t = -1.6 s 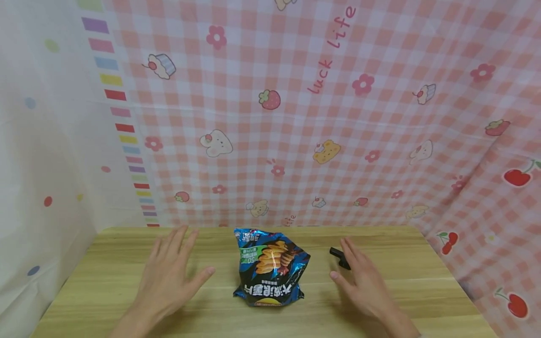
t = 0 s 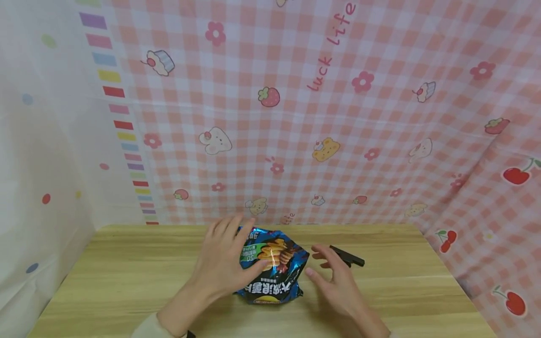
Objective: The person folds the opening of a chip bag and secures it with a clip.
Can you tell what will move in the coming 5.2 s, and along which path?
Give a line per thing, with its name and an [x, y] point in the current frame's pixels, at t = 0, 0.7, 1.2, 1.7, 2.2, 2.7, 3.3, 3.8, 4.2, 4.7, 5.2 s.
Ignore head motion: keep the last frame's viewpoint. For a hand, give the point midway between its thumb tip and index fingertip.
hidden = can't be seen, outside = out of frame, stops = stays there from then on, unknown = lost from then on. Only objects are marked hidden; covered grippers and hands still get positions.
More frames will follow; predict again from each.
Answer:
left hand: [262, 237] [276, 233] [278, 232] [279, 233] [277, 232] [276, 232] [273, 232] [280, 235] [279, 236] stops

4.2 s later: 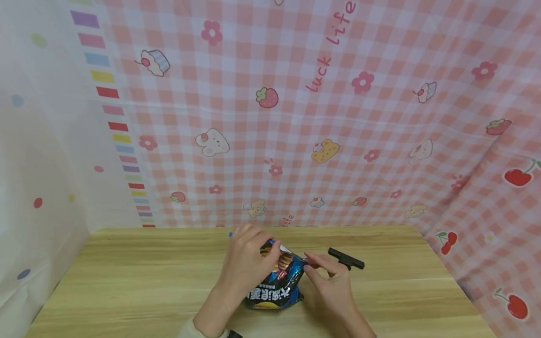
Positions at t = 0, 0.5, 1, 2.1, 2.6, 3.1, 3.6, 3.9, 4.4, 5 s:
right hand: [302, 255] [300, 254] [295, 258] [296, 260] [295, 259] [295, 259] [310, 249] [320, 248] [332, 250] [336, 256]

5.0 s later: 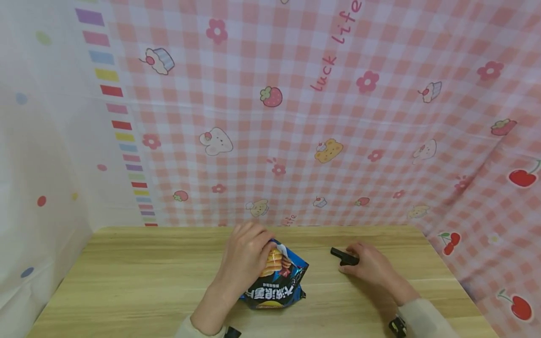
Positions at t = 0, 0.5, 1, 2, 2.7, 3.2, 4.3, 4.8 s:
black bag clip: [348, 258] [348, 257] [349, 253] [342, 245] [330, 244] [321, 248] [302, 253] [294, 251]
right hand: [338, 256] [337, 258] [342, 250] [338, 240] [328, 239] [320, 245] [303, 249] [298, 247]

